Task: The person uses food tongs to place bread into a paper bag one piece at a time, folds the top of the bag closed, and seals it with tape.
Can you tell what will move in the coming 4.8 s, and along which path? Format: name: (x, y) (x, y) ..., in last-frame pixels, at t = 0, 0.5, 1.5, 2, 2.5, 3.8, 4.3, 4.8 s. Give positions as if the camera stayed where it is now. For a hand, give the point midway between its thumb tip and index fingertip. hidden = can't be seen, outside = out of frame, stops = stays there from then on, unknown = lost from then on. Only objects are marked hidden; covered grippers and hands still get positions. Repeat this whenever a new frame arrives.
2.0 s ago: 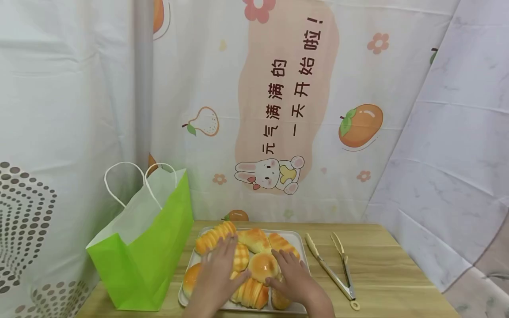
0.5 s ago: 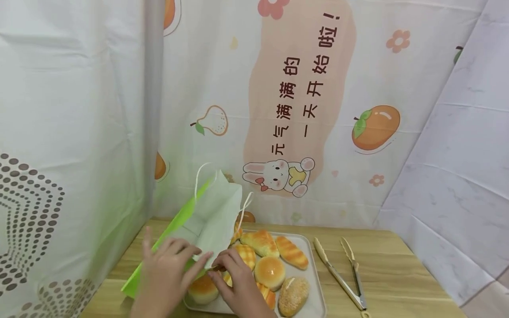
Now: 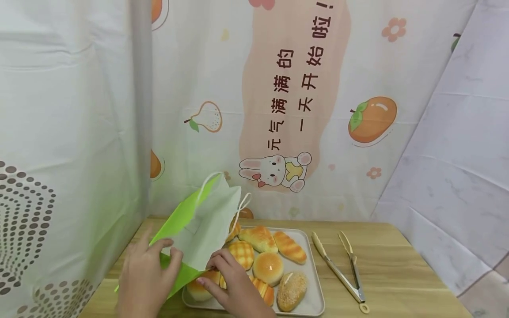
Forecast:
food tongs: (343, 269) (343, 269) (342, 268) (337, 265) (313, 266) (311, 266) (315, 263) (318, 255)
flat striped oval bread: (289, 247) (289, 247) (289, 247) (289, 247) (289, 247) (289, 249) (293, 242) (290, 227)
left hand: (174, 249) (167, 243) (167, 243) (163, 244) stops
right hand: (205, 280) (239, 250) (340, 268) (339, 267) (322, 269) (321, 271) (326, 267) (328, 258)

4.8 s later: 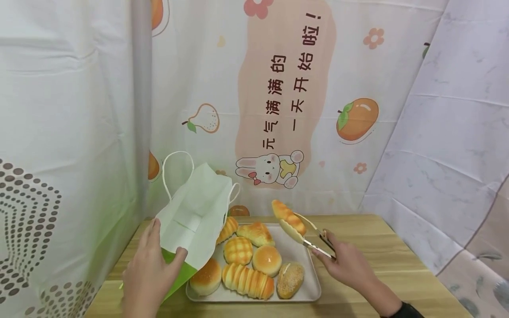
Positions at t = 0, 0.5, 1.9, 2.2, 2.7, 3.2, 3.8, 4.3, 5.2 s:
food tongs: (314, 242) (303, 218) (212, 242) (199, 244) (190, 246) (190, 247) (192, 248) (200, 243) (280, 214)
flat striped oval bread: (289, 217) (274, 194) (187, 240) (185, 242) (183, 247) (180, 251) hidden hidden hidden
left hand: (171, 235) (174, 235) (180, 235) stops
right hand: (323, 244) (315, 221) (221, 246) (213, 252) (202, 251) (201, 254) (205, 257) (213, 251) (291, 217)

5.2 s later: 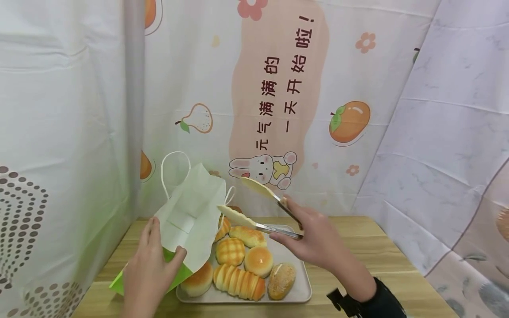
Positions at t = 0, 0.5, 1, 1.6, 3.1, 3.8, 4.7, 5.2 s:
green paper bag: (183, 230) (180, 229) (180, 230) (181, 231) (180, 230) (180, 231) (179, 231) (166, 231)
food tongs: (270, 215) (290, 254) (283, 266) (281, 267) (283, 267) (282, 266) (284, 264) (285, 263)
left hand: (170, 234) (164, 233) (163, 233) (166, 234) (163, 234) (163, 233) (161, 234) (152, 234)
right hand: (281, 217) (302, 257) (293, 269) (292, 271) (294, 271) (293, 270) (295, 268) (297, 267)

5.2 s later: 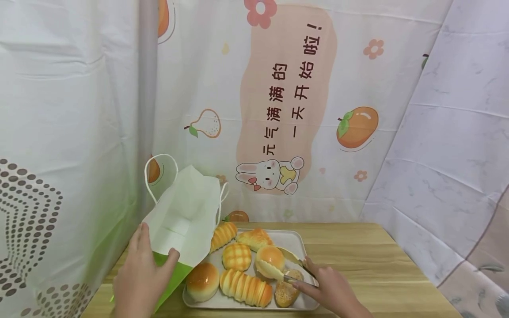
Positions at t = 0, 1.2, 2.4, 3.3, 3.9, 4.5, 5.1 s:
food tongs: (293, 269) (293, 266) (293, 249) (294, 224) (283, 203) (248, 197) (202, 227)
small round glazed bun: (270, 261) (270, 256) (268, 236) (267, 210) (253, 182) (214, 178) (177, 225)
right hand: (305, 273) (305, 270) (306, 253) (308, 228) (297, 206) (259, 202) (212, 230)

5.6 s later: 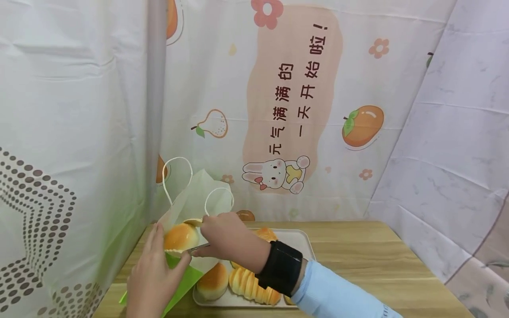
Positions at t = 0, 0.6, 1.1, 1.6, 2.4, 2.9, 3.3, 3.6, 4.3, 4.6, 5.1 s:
food tongs: (199, 236) (192, 241) (194, 242) (203, 236) (253, 202) (294, 221) (309, 249) (312, 262) (324, 289) stops
sesame oval bread: (289, 300) (289, 300) (289, 300) (289, 300) (289, 300) (289, 300) (289, 300) (289, 300) (289, 300) (289, 300) (316, 284)
right hand: (208, 252) (200, 256) (204, 257) (213, 240) (264, 206) (308, 228) (322, 260) (325, 272) (336, 296) (339, 298) (339, 302)

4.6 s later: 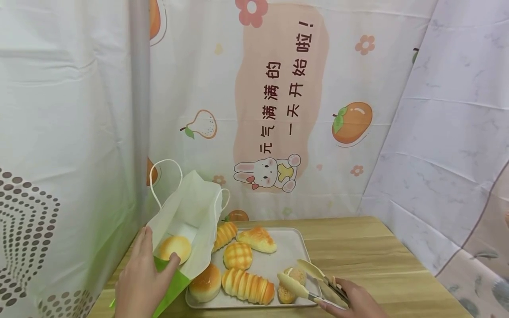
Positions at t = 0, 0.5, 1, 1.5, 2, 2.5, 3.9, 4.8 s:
food tongs: (317, 288) (315, 289) (307, 277) (295, 263) (300, 265) (301, 276) (301, 276) (303, 270)
sesame oval bread: (292, 284) (290, 284) (285, 273) (277, 260) (277, 260) (276, 260) (279, 261) (278, 255)
right hand: (330, 294) (331, 299) (320, 289) (308, 273) (313, 272) (313, 286) (314, 285) (316, 281)

